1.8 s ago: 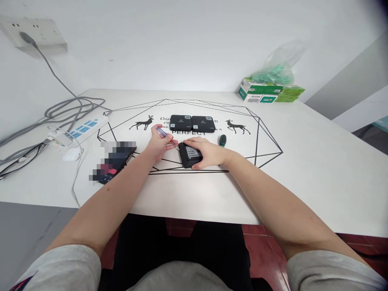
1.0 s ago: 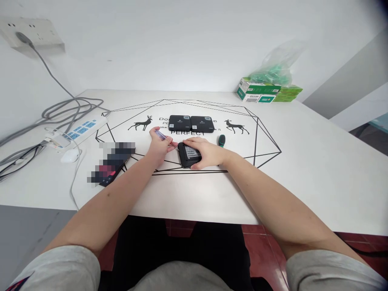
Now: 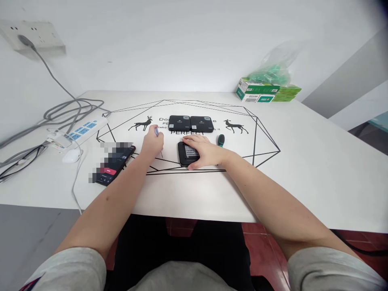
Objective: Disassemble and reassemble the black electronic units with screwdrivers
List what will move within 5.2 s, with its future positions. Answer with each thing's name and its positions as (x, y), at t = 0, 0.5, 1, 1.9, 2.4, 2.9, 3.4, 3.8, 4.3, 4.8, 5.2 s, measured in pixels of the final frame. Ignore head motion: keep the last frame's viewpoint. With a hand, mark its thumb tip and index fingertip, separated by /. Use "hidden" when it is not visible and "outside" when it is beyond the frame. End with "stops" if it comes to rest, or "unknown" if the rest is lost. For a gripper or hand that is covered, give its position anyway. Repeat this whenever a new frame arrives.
small purple and red screwdriver: (157, 133) (153, 144) stops
black cover with metal plate: (189, 154) (185, 152) (189, 148) (192, 139) (184, 147) (183, 150) (176, 136) (164, 154) (201, 189) (193, 174) (192, 170)
green circuit board: hidden hidden (188, 161) (188, 161) (188, 161) (188, 161) (188, 161) (188, 161) (188, 161) (189, 148) (190, 146)
black plastic case shell: hidden hidden (191, 165) (191, 165) (191, 165) (191, 165) (191, 165) (191, 165) (191, 165) (189, 150) (190, 147)
left hand: (164, 136)/(159, 128) (180, 172)/(182, 138) (186, 171)/(183, 134) (199, 161)/(191, 125) (180, 164)/(183, 132) (180, 166)/(185, 135) (173, 154)/(173, 124) (162, 173)/(169, 144) (197, 212)/(201, 177) (191, 189)/(192, 164) (189, 171)/(186, 156)
right hand: (188, 169)/(179, 142) (185, 166)/(180, 148) (188, 160)/(182, 140) (205, 126)/(192, 116) (197, 128)/(183, 133) (186, 137)/(186, 137) (192, 128)/(187, 130) (170, 120)/(168, 129) (161, 115)/(162, 127) (198, 161)/(188, 139) (199, 142)/(199, 132)

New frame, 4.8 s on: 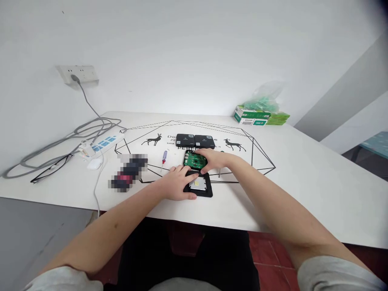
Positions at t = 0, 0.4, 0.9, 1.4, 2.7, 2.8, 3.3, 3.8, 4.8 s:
green and black screwdriver: (220, 154) (220, 155) (219, 156) (231, 171) hidden hidden hidden (231, 172) (224, 168)
green circuit board: (196, 160) (196, 158) (196, 157) (196, 157) (196, 157) (196, 157) (204, 154) (219, 157) (220, 157)
black plastic case shell: (196, 162) (196, 160) (195, 159) (196, 159) (195, 161) (195, 162) (188, 151) stops
left hand: (197, 198)/(197, 176) (195, 181)/(192, 168) (194, 188)/(191, 178) (187, 164)/(187, 157) (186, 161)/(186, 148) (184, 158)/(186, 151) (187, 156)/(190, 158) (186, 164)/(183, 164) (191, 187)/(189, 177)
right hand: (203, 174)/(194, 154) (204, 157)/(203, 148) (215, 156)/(217, 149) (223, 167)/(224, 161) (187, 156)/(186, 155) (187, 155)/(186, 155) (205, 145)/(206, 148) (221, 150)/(220, 148) (217, 159)/(228, 166)

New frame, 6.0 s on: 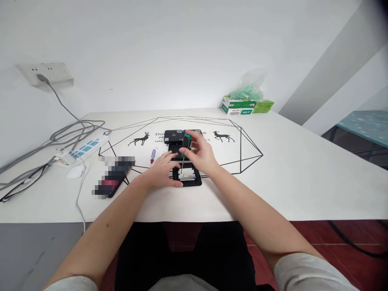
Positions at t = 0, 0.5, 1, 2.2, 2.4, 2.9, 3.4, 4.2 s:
green and black screwdriver: (186, 145) (181, 149) (181, 154) (185, 152) (181, 152) (181, 152) (180, 152) (183, 153)
left hand: (181, 187)/(179, 173) (181, 186)/(180, 176) (182, 185)/(182, 174) (183, 185)/(183, 173) (183, 184)/(186, 168) (184, 185)/(181, 174) (184, 184)/(187, 167) (184, 188)/(185, 168)
right hand: (181, 150)/(184, 134) (177, 154)/(177, 139) (174, 159)/(175, 147) (182, 154)/(186, 149) (175, 151)/(180, 147) (185, 145)/(178, 143) (173, 149)/(181, 145) (181, 150)/(181, 144)

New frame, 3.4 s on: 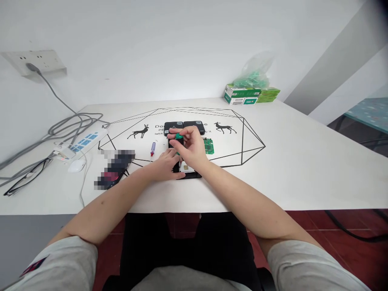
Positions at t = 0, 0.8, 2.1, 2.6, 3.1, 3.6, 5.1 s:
green and black screwdriver: (179, 143) (183, 145) (184, 141) (182, 144) (183, 143) (193, 132) (195, 134)
left hand: (184, 175)/(187, 158) (184, 179)/(186, 159) (181, 175)/(184, 165) (175, 168)/(178, 168) (178, 166)/(179, 168) (167, 150)/(168, 152) (183, 176)/(179, 166)
right hand: (172, 140)/(180, 136) (180, 142)/(180, 136) (179, 143)/(183, 133) (189, 141)/(182, 135) (182, 145)/(180, 131) (189, 133)/(195, 119) (189, 135)/(191, 123)

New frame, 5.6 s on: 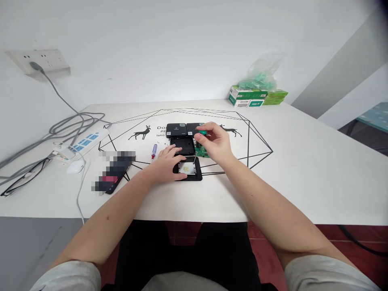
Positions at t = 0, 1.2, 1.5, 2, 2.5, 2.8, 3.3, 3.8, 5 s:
green and black screwdriver: (199, 140) (200, 139) (196, 139) (199, 139) (197, 139) (199, 137) (199, 138) (200, 137) (207, 133)
left hand: (185, 177)/(185, 162) (185, 177)/(185, 164) (185, 177)/(186, 164) (186, 177)/(185, 165) (186, 176)/(185, 164) (185, 176)/(185, 164) (185, 176)/(185, 164) (185, 177)/(185, 164) (193, 162)/(191, 166)
right hand: (194, 136)/(196, 131) (200, 133)/(195, 128) (203, 132)/(193, 129) (192, 138)/(199, 130) (207, 135)/(194, 130) (192, 138)/(200, 130) (209, 133)/(197, 130) (190, 137)/(202, 128) (201, 131)/(208, 122)

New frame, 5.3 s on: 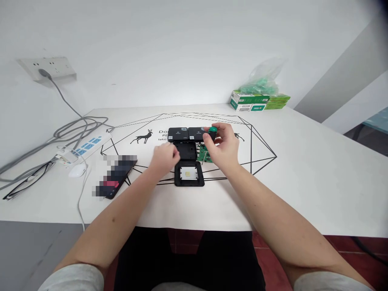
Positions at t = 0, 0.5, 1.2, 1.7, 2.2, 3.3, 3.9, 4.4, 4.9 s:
green and black screwdriver: (210, 137) (205, 142) (200, 146) (200, 147) (200, 148) (197, 154) (200, 153) stops
left hand: (175, 153)/(175, 157) (163, 148)/(166, 145) (188, 179)/(185, 174) (187, 179)/(183, 174) (187, 179)/(190, 166) stops
right hand: (204, 135)/(211, 127) (198, 141)/(203, 133) (193, 147)/(197, 137) (193, 148)/(198, 137) (191, 150)/(196, 139) (199, 153)/(192, 143) (203, 148)/(205, 143) (202, 148)/(201, 145) (198, 147)/(200, 144)

